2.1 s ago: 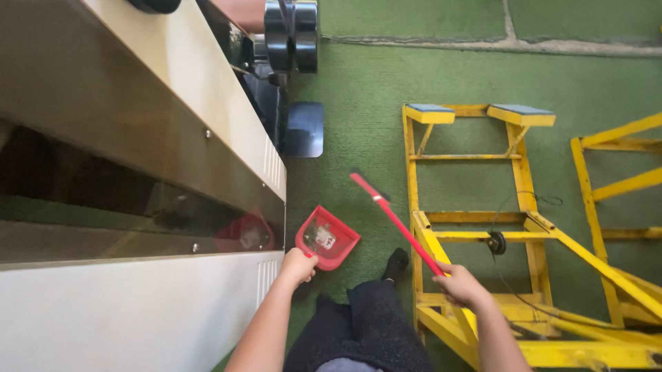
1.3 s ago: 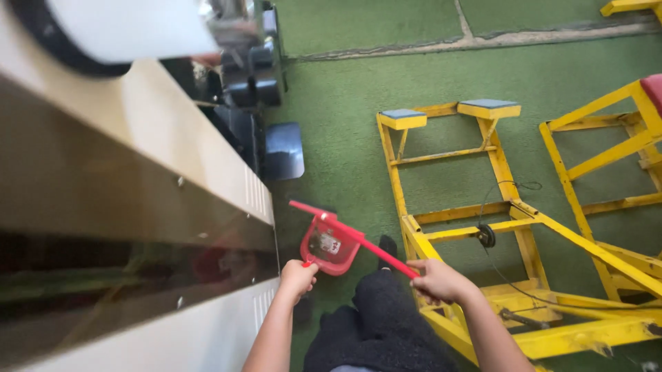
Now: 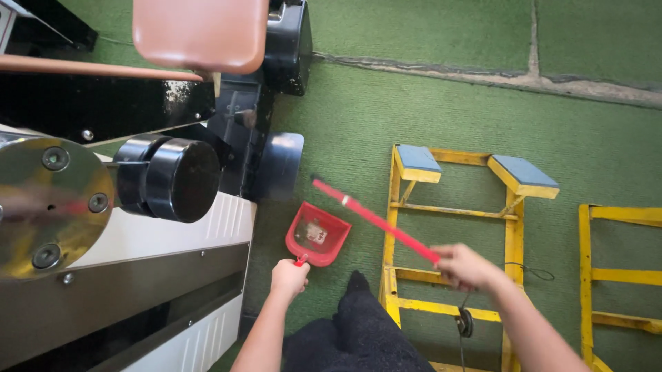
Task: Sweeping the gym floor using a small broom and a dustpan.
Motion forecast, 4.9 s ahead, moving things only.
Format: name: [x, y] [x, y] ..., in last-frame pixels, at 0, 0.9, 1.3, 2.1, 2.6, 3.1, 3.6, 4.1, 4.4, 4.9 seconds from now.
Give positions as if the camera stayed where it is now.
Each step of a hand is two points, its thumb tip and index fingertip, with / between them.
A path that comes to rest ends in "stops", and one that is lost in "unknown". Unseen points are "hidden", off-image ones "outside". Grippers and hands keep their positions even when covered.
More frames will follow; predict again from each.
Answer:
small red broom: [372, 217] [359, 227] [343, 214] [324, 184] [339, 120] [329, 111] [341, 154] [337, 146] [328, 192] [364, 184]
red long-handled dustpan: [317, 235] [312, 230] [298, 228] [294, 203] [296, 171] [297, 163] [297, 166] [302, 168] [298, 173] [314, 200]
left hand: [306, 265]/[305, 269] [302, 251]/[302, 260] [287, 250]/[285, 257] [274, 228]/[273, 238] [283, 215]/[286, 225] [277, 206]/[280, 217] [283, 198]/[285, 209] [296, 195]/[297, 204] [292, 204]/[293, 215] [299, 227]/[296, 239]
right hand: [439, 267]/[429, 247] [424, 270]/[415, 254] [354, 273]/[354, 266] [341, 231]/[340, 234] [368, 158]/[364, 158] [356, 162]/[354, 153] [401, 184]/[389, 173] [363, 197]/[360, 189] [376, 238]/[367, 224] [379, 239]/[381, 228]

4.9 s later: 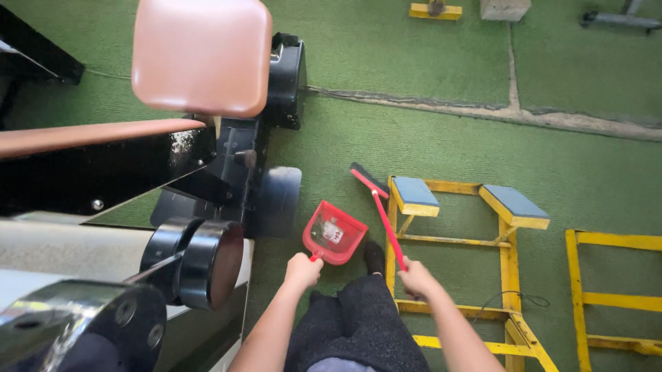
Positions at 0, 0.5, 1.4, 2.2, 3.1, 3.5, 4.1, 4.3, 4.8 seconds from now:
small red broom: [383, 215] [348, 252] [462, 140] [401, 150] [382, 143] [391, 105] [368, 118] [369, 85] [343, 138]
red long-handled dustpan: [334, 232] [322, 239] [348, 155] [356, 152] [341, 145] [331, 133] [319, 136] stops
left hand: [319, 261]/[316, 273] [315, 257]/[314, 267] [329, 178]/[317, 180] [328, 167]/[316, 170] [330, 157]/[322, 162] [318, 148]/[311, 152] [322, 147]/[316, 149] [325, 146]/[322, 150] [324, 141]/[319, 146]
right hand: [399, 272]/[399, 260] [389, 307]/[384, 288] [461, 182]/[456, 178] [459, 191]/[447, 180] [443, 168]/[428, 163] [419, 141]/[412, 135] [425, 146]/[413, 140] [400, 126]/[393, 121] [405, 175]/[393, 166]

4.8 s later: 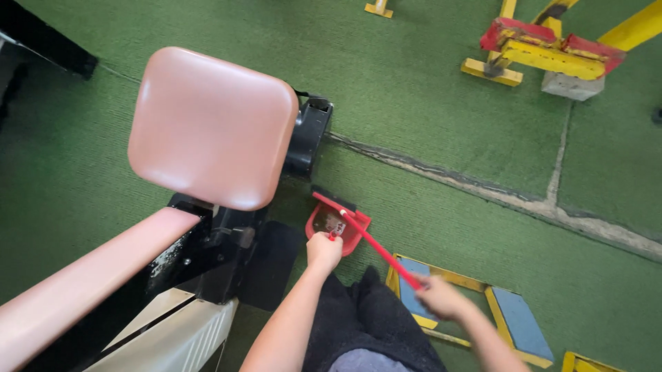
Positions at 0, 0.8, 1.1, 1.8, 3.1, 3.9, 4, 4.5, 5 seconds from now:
small red broom: [361, 229] [362, 228] [426, 223] [525, 275] [403, 230] [507, 228] [514, 226] [438, 172] [434, 113]
red long-handled dustpan: [337, 226] [341, 222] [374, 211] [433, 203] [397, 199] [416, 176] [420, 173] [421, 157] [390, 129]
left hand: [339, 237]/[332, 238] [329, 246]/[329, 248] [356, 232]/[354, 231] [411, 214]/[407, 205] [378, 201]/[377, 199] [383, 173]/[382, 164] [392, 172]/[387, 165] [397, 165]/[390, 167] [380, 150]/[383, 154]
right hand: [419, 297]/[409, 275] [409, 286]/[396, 270] [478, 293]/[468, 270] [508, 307]/[508, 308] [378, 269]/[377, 260] [492, 264]/[496, 268] [485, 258]/[490, 261] [451, 220]/[444, 211] [454, 154]/[447, 159]

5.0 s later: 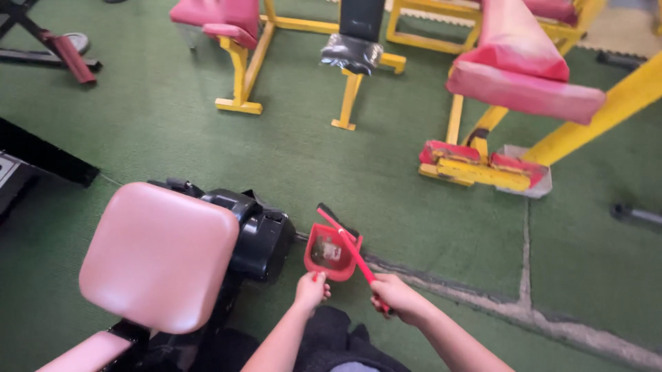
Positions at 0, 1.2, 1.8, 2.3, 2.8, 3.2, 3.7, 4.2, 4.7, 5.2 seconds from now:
small red broom: [352, 248] [312, 244] [303, 228] [293, 245] [281, 255] [298, 280] [316, 306] [300, 320] [279, 336] [304, 329]
red long-handled dustpan: [332, 251] [314, 239] [310, 230] [303, 242] [303, 261] [321, 247] [349, 255] [336, 261] [338, 263] [342, 251]
left hand: [323, 273]/[327, 275] [312, 252]/[316, 248] [315, 246]/[315, 250] [302, 271]/[304, 273] [282, 291]/[287, 301] [300, 318]/[307, 324] [319, 352]/[334, 347] [316, 347]/[319, 350] outside [347, 351]/[351, 355]
right hand: [373, 287]/[368, 291] [320, 263]/[315, 265] unknown

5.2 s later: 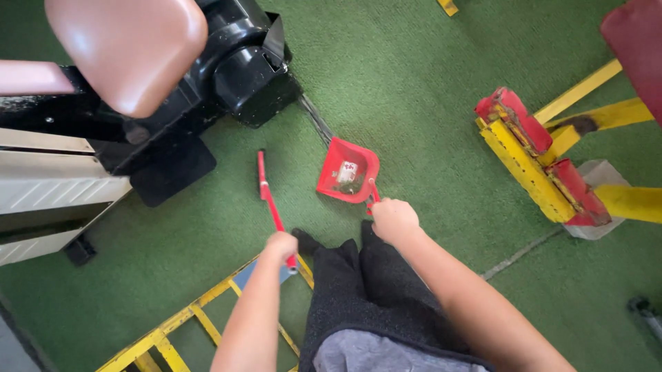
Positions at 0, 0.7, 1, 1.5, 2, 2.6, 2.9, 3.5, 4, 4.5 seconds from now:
small red broom: [271, 204] [341, 215] [293, 220] [296, 210] [330, 214] [333, 146] [345, 119] [399, 166] [358, 109] [352, 115]
red long-handled dustpan: [349, 172] [365, 198] [373, 193] [369, 186] [370, 192] [418, 164] [430, 142] [434, 139] [433, 138] [407, 121]
left hand: [292, 247]/[294, 252] [324, 273]/[320, 285] [288, 274]/[286, 286] [313, 266]/[310, 267] [319, 266]/[315, 268] [312, 190]/[305, 204] [333, 152]/[332, 159] [393, 221]/[389, 218] [342, 145]/[342, 150] [343, 157]/[338, 156]
right hand: [377, 225]/[382, 218] [391, 222]/[397, 218] [390, 215]/[390, 213] [387, 217]/[387, 215] [383, 223]/[388, 219] [456, 186]/[463, 185] [456, 171]/[456, 167] [468, 185]/[472, 179] [468, 188]/[469, 181] [447, 156]/[449, 154]

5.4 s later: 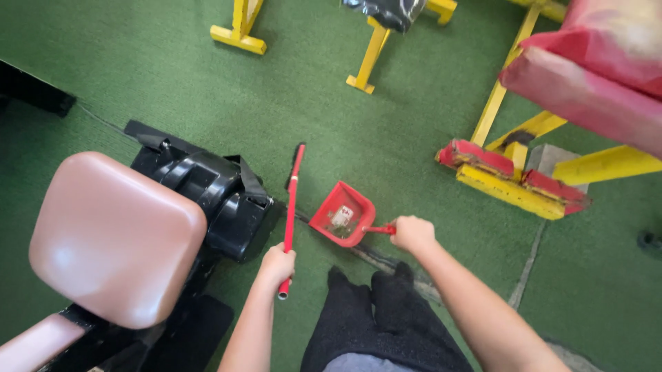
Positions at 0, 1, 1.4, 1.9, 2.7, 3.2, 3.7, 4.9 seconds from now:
small red broom: [291, 210] [335, 221] [333, 222] [286, 192] [349, 185] [295, 185] [263, 170] [294, 153]
red long-handled dustpan: [343, 215] [347, 195] [361, 197] [345, 146] [355, 142] [350, 146] [344, 139] [318, 122]
left hand: [292, 251]/[295, 251] [349, 274]/[343, 268] [341, 269]/[340, 263] [300, 228]/[300, 231] [355, 223]/[355, 224] [307, 219]/[308, 217] [276, 197]/[280, 201] [299, 186]/[301, 192]
right hand: [395, 236]/[391, 229] [371, 206]/[376, 201] [387, 197]/[392, 188] [379, 155]/[381, 153] [373, 149]/[373, 148] [375, 148]/[376, 147] [373, 141]/[378, 140] [348, 112]/[357, 103]

